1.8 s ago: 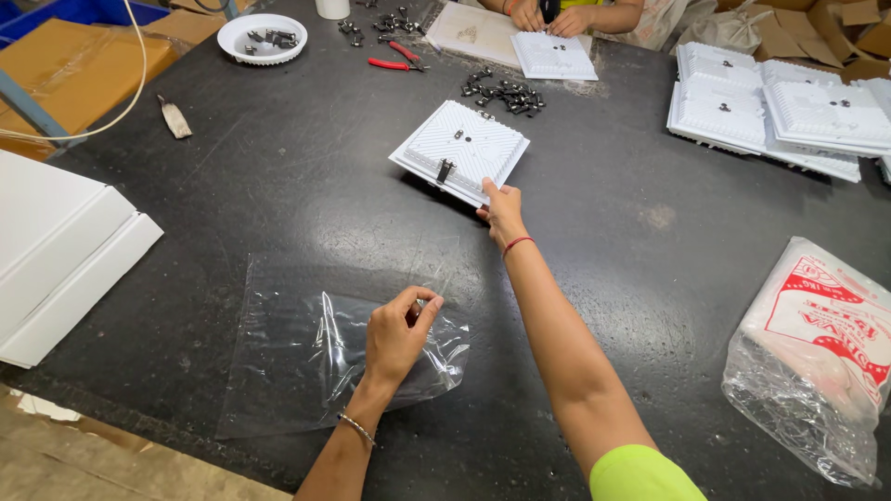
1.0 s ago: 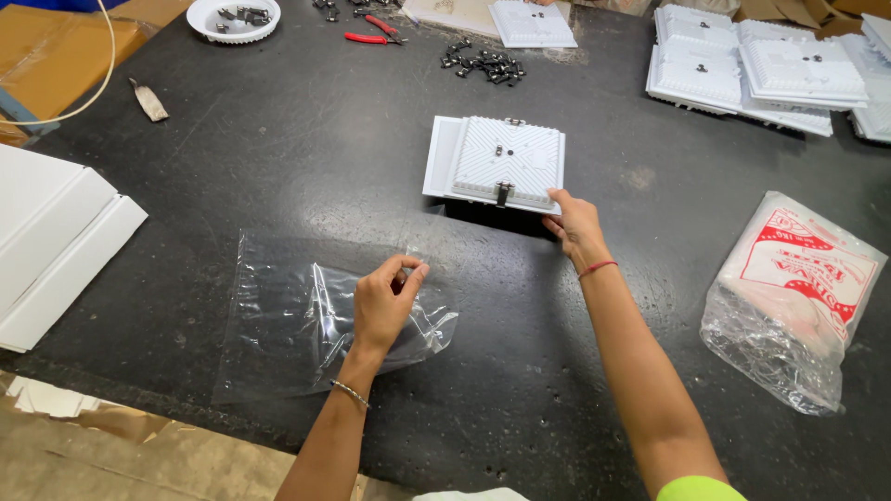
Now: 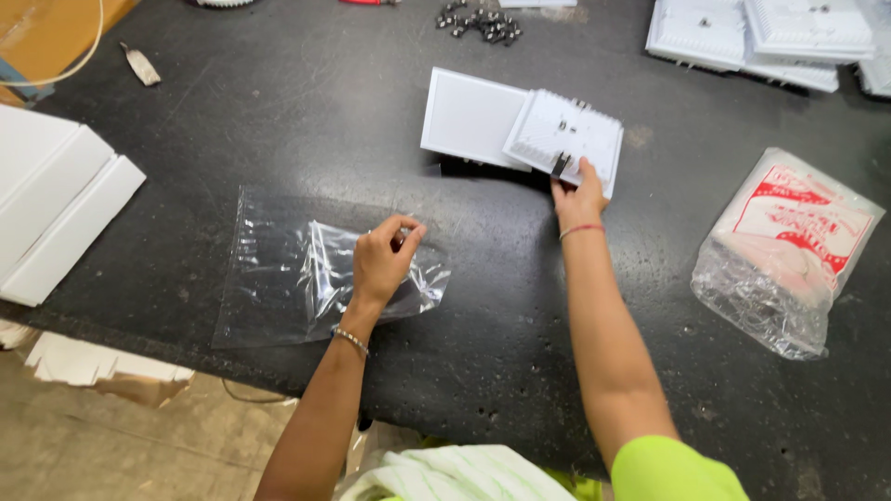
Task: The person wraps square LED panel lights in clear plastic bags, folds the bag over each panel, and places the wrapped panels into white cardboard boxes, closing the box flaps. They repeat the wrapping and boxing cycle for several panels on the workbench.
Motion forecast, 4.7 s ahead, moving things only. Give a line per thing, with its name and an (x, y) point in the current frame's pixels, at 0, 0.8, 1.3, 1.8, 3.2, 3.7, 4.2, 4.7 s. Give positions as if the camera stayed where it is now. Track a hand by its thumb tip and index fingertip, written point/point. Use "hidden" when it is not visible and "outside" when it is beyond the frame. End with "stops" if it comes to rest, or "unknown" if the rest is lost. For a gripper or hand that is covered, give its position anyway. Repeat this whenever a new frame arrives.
square white LED panel light: (565, 141) (584, 319) (555, 322) (511, 323) (462, 289) (470, 282) (481, 262) (539, 317)
clear plastic bag: (329, 267) (392, 272) (398, 295) (428, 286) (461, 294) (476, 301) (490, 291) (539, 283)
left hand: (421, 229)/(416, 230) (483, 267)/(481, 253) (506, 298)/(506, 285) (554, 322)/(555, 315) (575, 420)/(585, 398) (417, 355)/(454, 310) (499, 343)/(512, 334) (476, 240)/(487, 242)
right hand: (583, 146)/(591, 145) (645, 271)/(625, 266) (613, 287)/(601, 279) (576, 317)/(569, 305) (519, 289)/(512, 286) (529, 288)/(522, 277) (538, 290)/(522, 272) (685, 253)/(673, 237)

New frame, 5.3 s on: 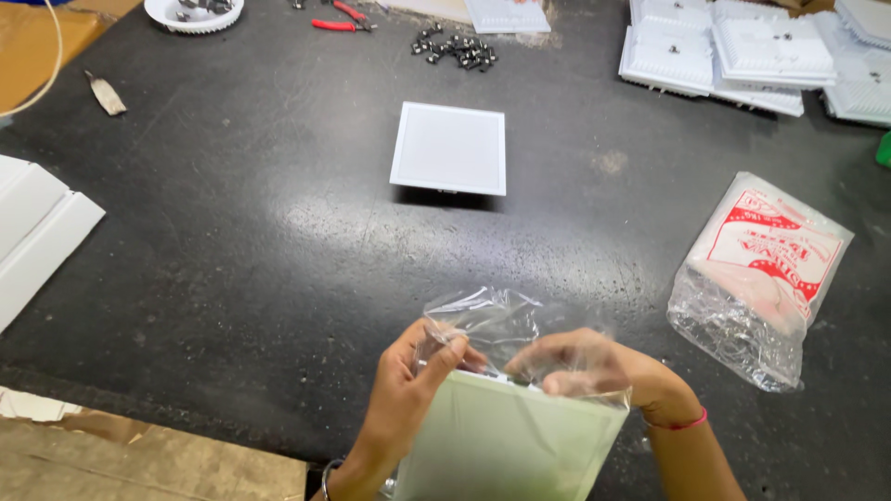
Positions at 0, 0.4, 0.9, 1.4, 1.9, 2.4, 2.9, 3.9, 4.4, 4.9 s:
square white LED panel light: (508, 443) (500, 442) (501, 460) (498, 467) (502, 462) (492, 465) (497, 456) (506, 448) (593, 268) (572, 239)
clear plastic bag: (508, 404) (496, 413) (499, 434) (499, 443) (501, 447) (491, 449) (495, 446) (509, 441) (595, 265) (578, 238)
left hand: (459, 344)/(466, 343) (462, 342)/(457, 317) (500, 370)/(491, 344) (489, 386)/(511, 307) (478, 381)/(504, 381) (592, 426)/(619, 339) (520, 380)/(529, 378) (514, 404)/(519, 322) (478, 360)/(460, 297) (460, 361)/(457, 309)
right hand: (540, 393)/(515, 373) (510, 381)/(500, 372) (515, 357)/(517, 382) (522, 398)/(509, 368) (514, 363)/(489, 346) (518, 338)/(505, 310) (514, 367)/(499, 370) (538, 392)/(513, 351) (651, 316)/(650, 307) (845, 389)/(851, 371)

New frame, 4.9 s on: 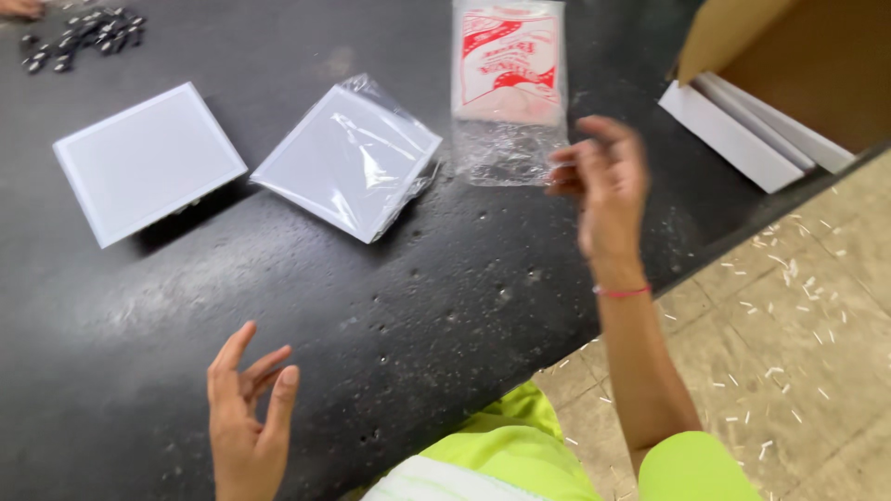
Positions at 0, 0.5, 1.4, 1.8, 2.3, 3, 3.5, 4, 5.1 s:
square white LED panel light: (348, 161) (348, 161) (348, 161) (348, 161) (339, 174) (306, 234) (150, 429) (144, 472) (144, 472)
clear plastic bag: (352, 157) (352, 157) (352, 157) (352, 157) (341, 169) (302, 239) (143, 435) (136, 479) (136, 479)
white cardboard box: (794, 84) (818, 46) (449, 200) (197, 377) (129, 465) (136, 460) (93, 453) (116, 441) (112, 452)
left hand: (289, 370)/(250, 327) (288, 377)/(266, 341) (359, 375)/(301, 317) (176, 470)/(109, 454) outside outside outside outside outside
right hand: (586, 151)/(585, 131) (785, 132)/(794, 126) (450, 310)/(459, 277) (331, 444)/(294, 398) (376, 230)/(346, 209) (363, 165)/(347, 167) (238, 370)/(240, 326) (178, 315)/(158, 294) (116, 331)/(95, 297)

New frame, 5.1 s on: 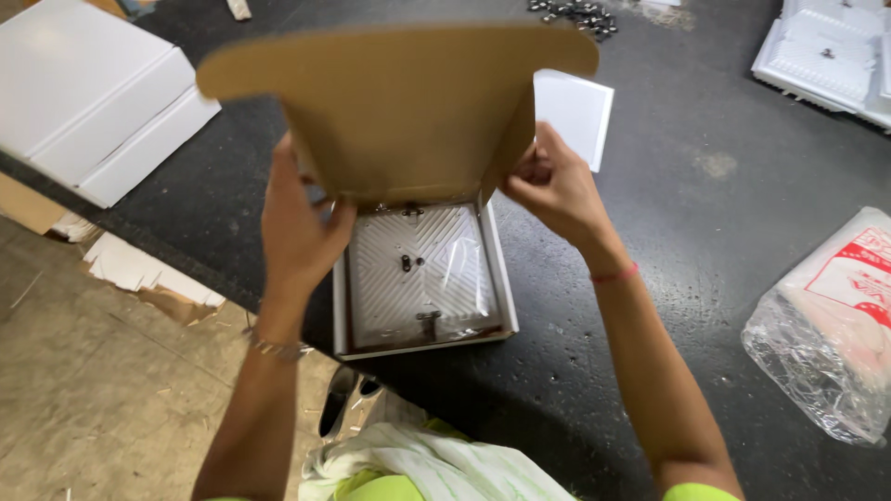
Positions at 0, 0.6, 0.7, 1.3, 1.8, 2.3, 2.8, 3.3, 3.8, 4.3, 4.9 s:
white cardboard box: (420, 237) (413, 292) (412, 290) (413, 271) (420, 249) (434, 173) (435, 169) (441, 167) (440, 167) (440, 167) (428, 172)
left hand: (346, 202)/(300, 140) (349, 348)/(348, 277) (357, 356)/(353, 277) (355, 358)/(356, 281) (322, 262)/(288, 180) (340, 135)/(328, 109) (326, 66)/(327, 75) (339, 62)/(334, 68) (332, 58)/(326, 60) (336, 74)/(325, 68) (326, 146)/(325, 138)
right hand: (500, 178)/(512, 148) (495, 352)/(487, 271) (486, 366)/(492, 272) (487, 354)/(494, 270) (538, 246)/(550, 184) (572, 139)/(560, 118) (561, 128)/(565, 95) (567, 135)/(578, 87) (564, 140)/(577, 106) (560, 148)/(578, 111) (534, 175)/(542, 160)

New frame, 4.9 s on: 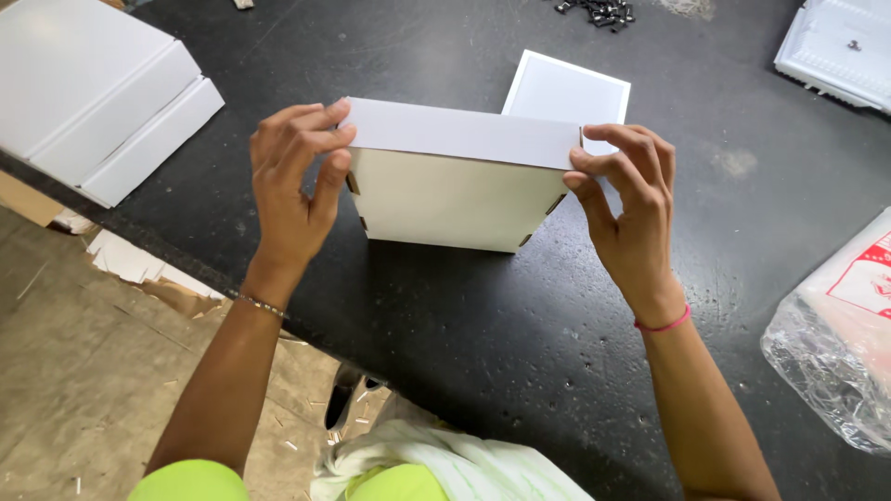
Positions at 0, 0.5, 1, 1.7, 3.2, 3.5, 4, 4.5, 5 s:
white cardboard box: (457, 174) (462, 211) (422, 311) (77, 112) hidden hidden hidden (191, 23) (191, 23)
red-printed pack of plastic bags: (838, 337) (838, 337) (838, 337) (838, 337) (838, 337) (838, 337) (838, 337) outside outside
left hand: (352, 148)/(349, 139) (331, 277)/(328, 261) (425, 347)/(413, 316) outside (283, 172)/(218, 122) (468, 231)/(452, 172) (568, 290)/(579, 239) (551, 269)/(557, 238) (565, 274)/(572, 252)
right hand: (567, 176)/(577, 161) (536, 252)/(559, 185) (506, 381)/(502, 337) (562, 349)/(560, 322) (606, 324)/(608, 285) (708, 336)/(791, 301) (794, 364)/(829, 349) (849, 326)/(844, 318) (850, 335)/(861, 338)

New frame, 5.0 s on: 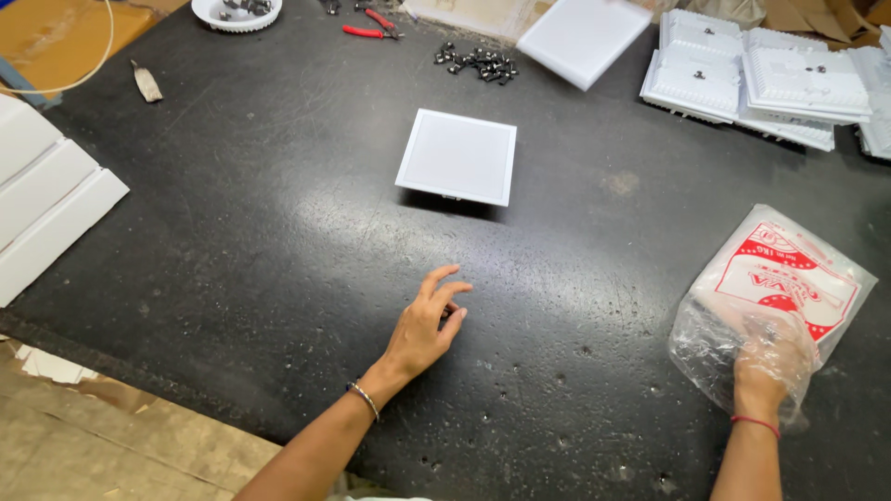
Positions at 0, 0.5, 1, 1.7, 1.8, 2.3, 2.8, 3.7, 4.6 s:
red-printed pack of plastic bags: (773, 306) (754, 303) (769, 310) (774, 318) (772, 314) (782, 317) (749, 315) (742, 320) (742, 320)
clear plastic bag: hidden hidden hidden hidden hidden (712, 356) (607, 431) (458, 450) (403, 336)
left hand: (462, 313)/(465, 291) (593, 396)/(607, 388) (706, 392)/(709, 380) (713, 369)/(708, 352) (711, 364)/(715, 342) (719, 382)/(747, 347) (740, 361)/(757, 329) (556, 322)/(574, 335) (314, 321)/(339, 302)
right hand: (748, 328)/(759, 329) (685, 344)/(707, 344) (719, 359)/(718, 349) (712, 349)/(721, 347) (716, 353)/(722, 339) (678, 404)/(678, 393) outside outside (534, 268)/(541, 256)

